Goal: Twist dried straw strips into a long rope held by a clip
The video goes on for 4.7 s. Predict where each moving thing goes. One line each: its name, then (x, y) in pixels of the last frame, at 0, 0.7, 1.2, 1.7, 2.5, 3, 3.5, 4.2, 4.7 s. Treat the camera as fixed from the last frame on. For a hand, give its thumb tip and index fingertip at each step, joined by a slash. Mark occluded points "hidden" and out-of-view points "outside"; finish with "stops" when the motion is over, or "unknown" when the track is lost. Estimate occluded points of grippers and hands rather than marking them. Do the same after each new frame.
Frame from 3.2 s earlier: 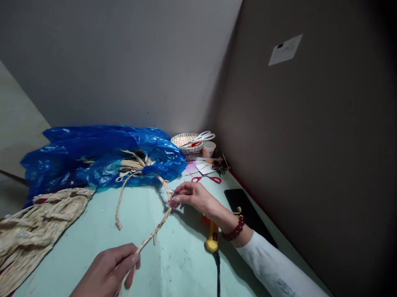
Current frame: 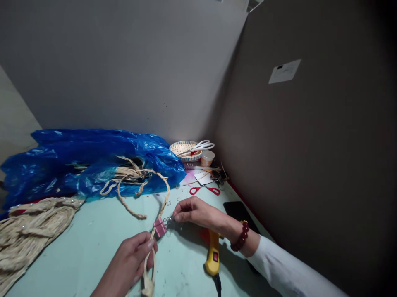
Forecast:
twisted straw rope: (165, 204) (161, 202) (161, 199) (162, 196) (158, 202) (156, 200) (158, 201) (152, 215) (155, 224)
pink binder clip: (160, 228) (154, 222) (156, 218) (158, 214) (160, 218) (161, 215) (164, 217) (165, 225) (165, 225)
right hand: (176, 220)/(174, 221) (161, 223)/(161, 231) (170, 203)/(171, 208) (169, 197)/(171, 201) (172, 210)/(170, 211) (169, 205)/(166, 206) (173, 198)/(171, 201) (177, 214)/(176, 214) (165, 258)/(159, 260)

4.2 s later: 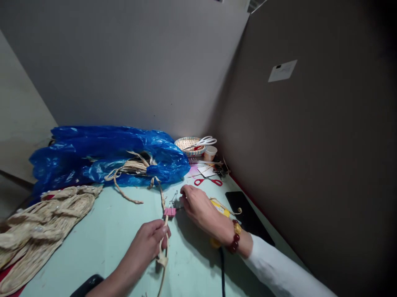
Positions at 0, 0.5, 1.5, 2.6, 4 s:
twisted straw rope: (163, 200) (166, 207) (169, 212) stops
left hand: (173, 226)/(169, 239) (175, 230)/(177, 235) (172, 247)/(171, 252) (185, 233)/(181, 233) (180, 234)/(172, 244)
right hand: (184, 200)/(183, 200) (176, 234)/(170, 235) (176, 232)/(173, 238) (181, 235)/(175, 245) (182, 232)/(181, 239)

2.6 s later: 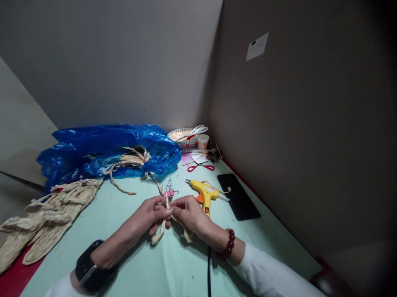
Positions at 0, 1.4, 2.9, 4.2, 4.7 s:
left hand: (173, 208)/(172, 211) (169, 209)/(164, 219) (162, 211)/(162, 225) (169, 214)/(167, 223) (170, 213)/(167, 223)
right hand: (171, 212)/(167, 220) (170, 208)/(171, 214) (164, 213)/(170, 228) (174, 241)/(167, 243) (168, 211)/(169, 223)

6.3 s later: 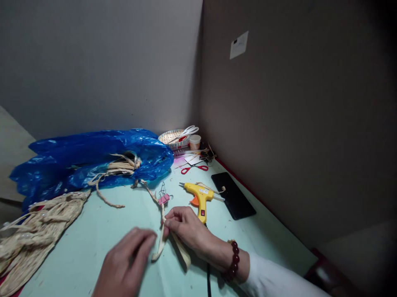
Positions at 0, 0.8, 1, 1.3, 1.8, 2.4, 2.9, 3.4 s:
left hand: (159, 242)/(161, 241) (169, 226)/(159, 239) (169, 224)/(159, 239) (166, 220)/(161, 236) (168, 227)/(162, 240) (159, 236)/(154, 257) (162, 238)/(162, 250) (170, 227)/(168, 228)
right hand: (165, 224)/(164, 229) (170, 228)/(175, 237) (168, 236)/(169, 241) (164, 255)/(159, 252) (166, 226)/(163, 235) (169, 226)/(173, 241) (166, 228)/(164, 242) (171, 230)/(169, 246)

